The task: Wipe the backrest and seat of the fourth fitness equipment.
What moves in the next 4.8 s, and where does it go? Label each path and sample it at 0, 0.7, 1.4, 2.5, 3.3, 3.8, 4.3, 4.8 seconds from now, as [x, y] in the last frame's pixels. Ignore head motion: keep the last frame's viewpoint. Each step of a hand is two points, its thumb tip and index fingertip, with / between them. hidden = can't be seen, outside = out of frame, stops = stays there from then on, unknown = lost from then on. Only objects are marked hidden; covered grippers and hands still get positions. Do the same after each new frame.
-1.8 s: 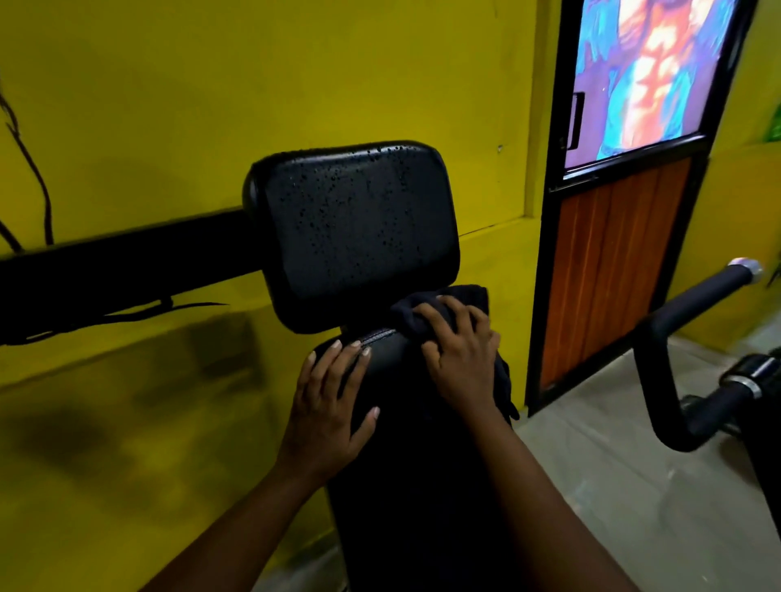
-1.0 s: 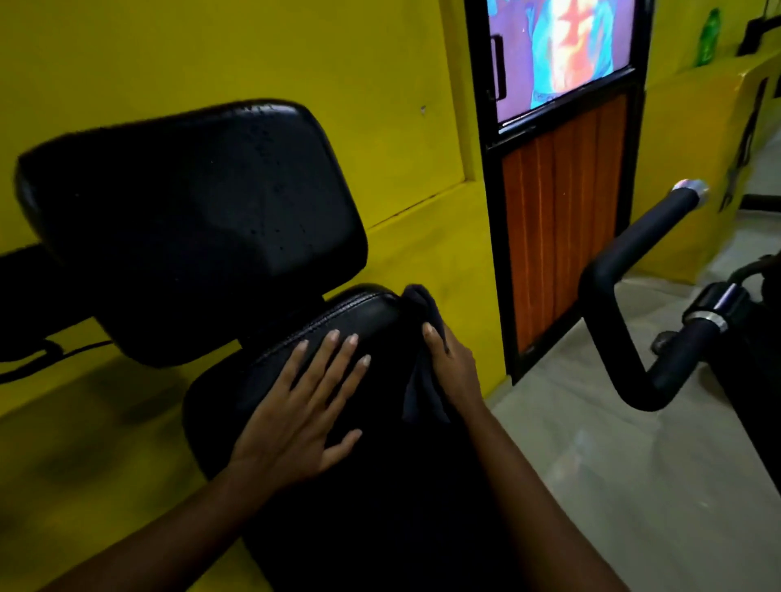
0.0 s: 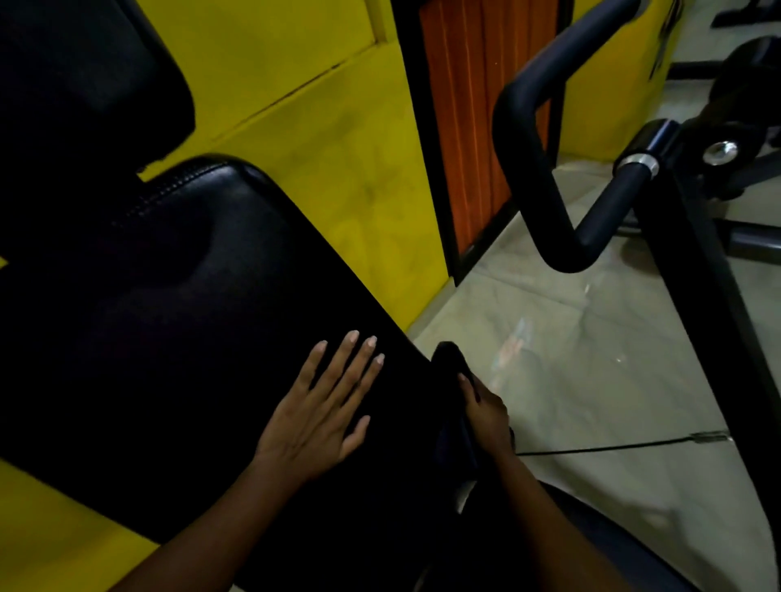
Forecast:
dark navy cleaning cloth: [453, 403] [482, 431] [468, 379] outside [110, 516] [145, 540] outside outside
left hand: [360, 410]/[367, 349] [428, 427]/[437, 378] [436, 398]/[413, 357] outside [118, 478]/[159, 480] [138, 536]/[180, 500] [215, 587]/[250, 532] outside/[315, 566]
right hand: [458, 371]/[452, 367] [481, 404]/[476, 413] [473, 359]/[460, 372] [48, 428]/[35, 332] [88, 397]/[48, 316] [264, 511]/[249, 464] [283, 537]/[271, 492] [320, 571]/[307, 527]

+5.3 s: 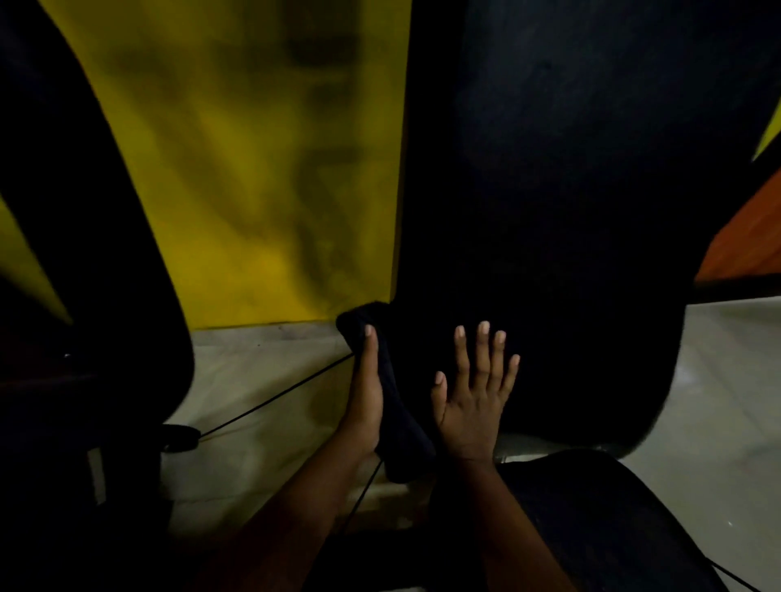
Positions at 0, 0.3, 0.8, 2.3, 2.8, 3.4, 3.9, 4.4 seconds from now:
dark navy cleaning cloth: [392, 385] [382, 393] [510, 353] [523, 195] outside outside hidden hidden
left hand: [375, 326]/[398, 333] [353, 319]/[388, 341] [449, 290]/[385, 261] [489, 14]/[435, 24] outside outside unknown
right hand: [444, 362]/[468, 320] [423, 397]/[439, 333] [489, 360]/[544, 344] [469, 228]/[511, 119] outside outside unknown

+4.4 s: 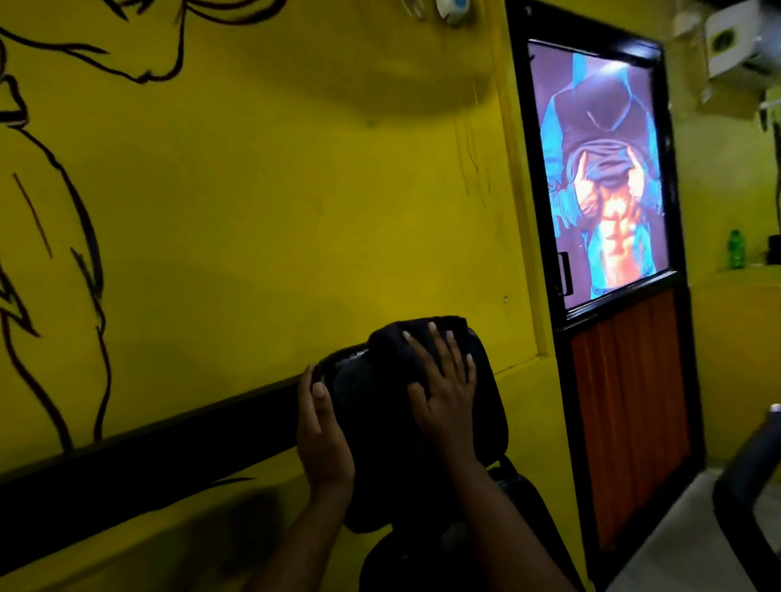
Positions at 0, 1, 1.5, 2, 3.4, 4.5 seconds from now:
dark navy cleaning cloth: [417, 354] [447, 336] [493, 427] [488, 427] [377, 393] outside
left hand: [320, 381]/[311, 359] [349, 390]/[309, 361] [353, 383]/[310, 367] [356, 380]/[313, 366] [316, 403]/[323, 389] [297, 503]/[281, 483]
right hand: [415, 374]/[415, 328] [433, 328]/[432, 311] [479, 418]/[505, 384] [474, 426]/[519, 411] [355, 391]/[357, 351] [351, 577]/[370, 498]

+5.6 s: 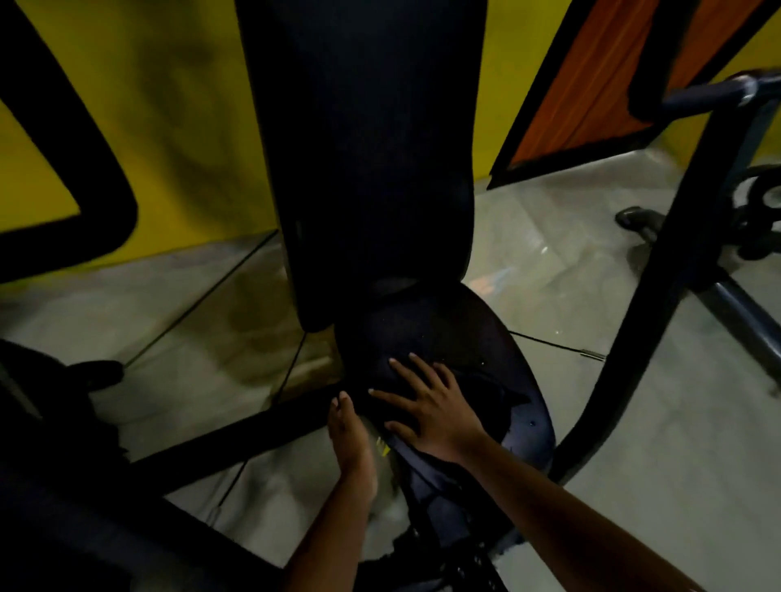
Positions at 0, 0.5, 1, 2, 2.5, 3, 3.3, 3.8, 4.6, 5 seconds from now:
dark navy cleaning cloth: [458, 393] [376, 303] [420, 297] [499, 414] [521, 396] [463, 299] [517, 363] [519, 384] [529, 455] [502, 465]
left hand: [345, 382]/[344, 392] [345, 365]/[341, 371] [348, 366]/[341, 370] [466, 392]/[436, 353] [470, 353]/[450, 320] [469, 361]/[458, 330] [468, 363]/[458, 331] [470, 362]/[458, 330] [479, 415]/[472, 381] [393, 453]/[374, 431]
right hand: [388, 427]/[372, 396] [368, 317]/[357, 297] [402, 306]/[395, 283] [483, 413]/[487, 380] [505, 392]/[506, 355] [453, 293]/[449, 275] [497, 347]/[503, 316] [504, 361]/[512, 330] [508, 454]/[530, 423] [450, 511]/[442, 460]

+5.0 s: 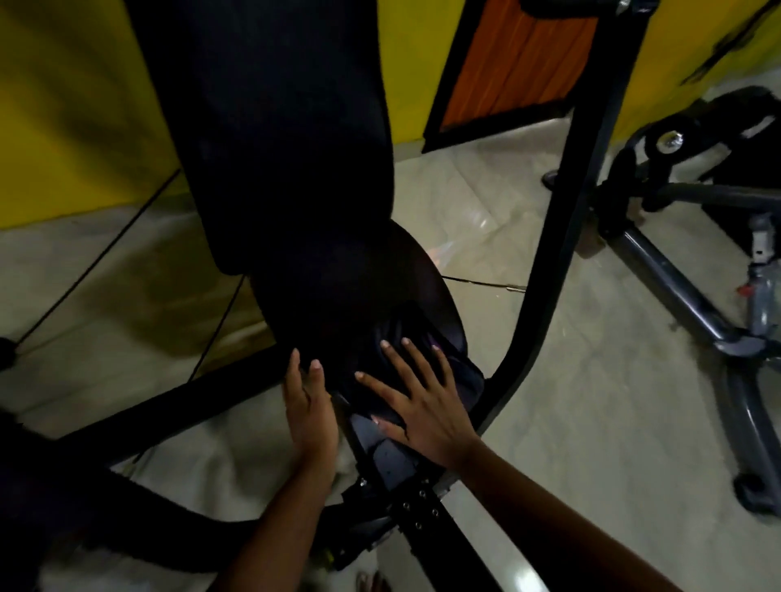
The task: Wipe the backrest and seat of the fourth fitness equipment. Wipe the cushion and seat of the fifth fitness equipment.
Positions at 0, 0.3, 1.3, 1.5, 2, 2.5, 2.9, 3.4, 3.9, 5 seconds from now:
dark navy cleaning cloth: [421, 366] [394, 355] [290, 262] [286, 257] [345, 244] [359, 284] [372, 336] outside hidden hidden
left hand: [311, 366]/[294, 351] [284, 384]/[283, 385] [268, 324]/[275, 332] [271, 322]/[279, 333] [275, 322]/[284, 340] [278, 320]/[284, 343] [299, 341]/[309, 349] outside unknown
right hand: [373, 417]/[362, 367] [367, 425]/[339, 399] [258, 284]/[240, 282] [284, 265]/[259, 255] [334, 262]/[315, 232] [354, 313]/[331, 283] [360, 332]/[347, 316] outside/[332, 537] unknown

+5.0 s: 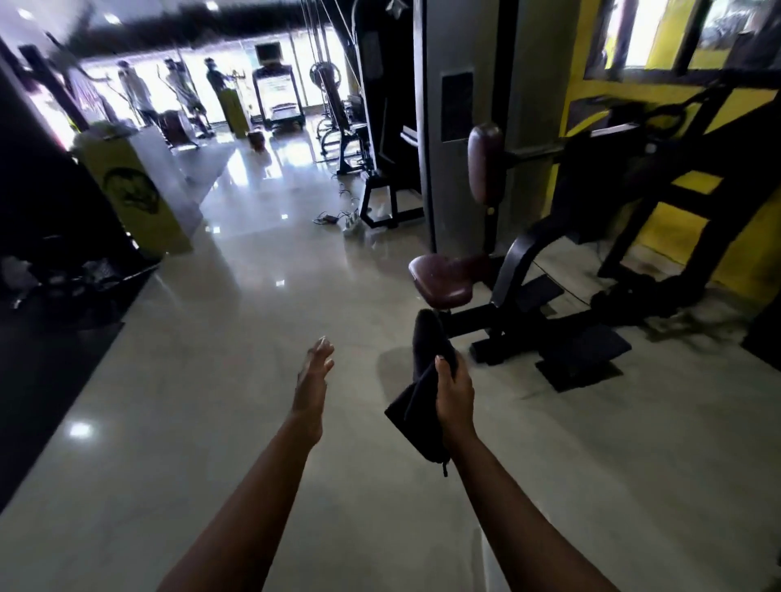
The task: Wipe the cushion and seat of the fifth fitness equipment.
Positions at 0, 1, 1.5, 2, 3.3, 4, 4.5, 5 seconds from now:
dark navy cleaning cloth: [426, 391] [329, 223] [360, 183] [405, 161] [465, 134] [473, 165] [453, 160] [477, 126]
left hand: [324, 345]/[331, 337] [320, 204]/[327, 204] [370, 165]/[369, 171] [418, 146]/[416, 148] [459, 129]/[489, 129] [457, 141]/[495, 135] [456, 133]/[494, 136] [456, 133]/[489, 135]
right hand: [440, 358]/[445, 346] [342, 206]/[345, 210] [365, 178]/[374, 168] [409, 164]/[414, 147] [467, 130]/[470, 128] [475, 161]/[479, 161] [460, 148]/[466, 145] [474, 127]/[488, 117]

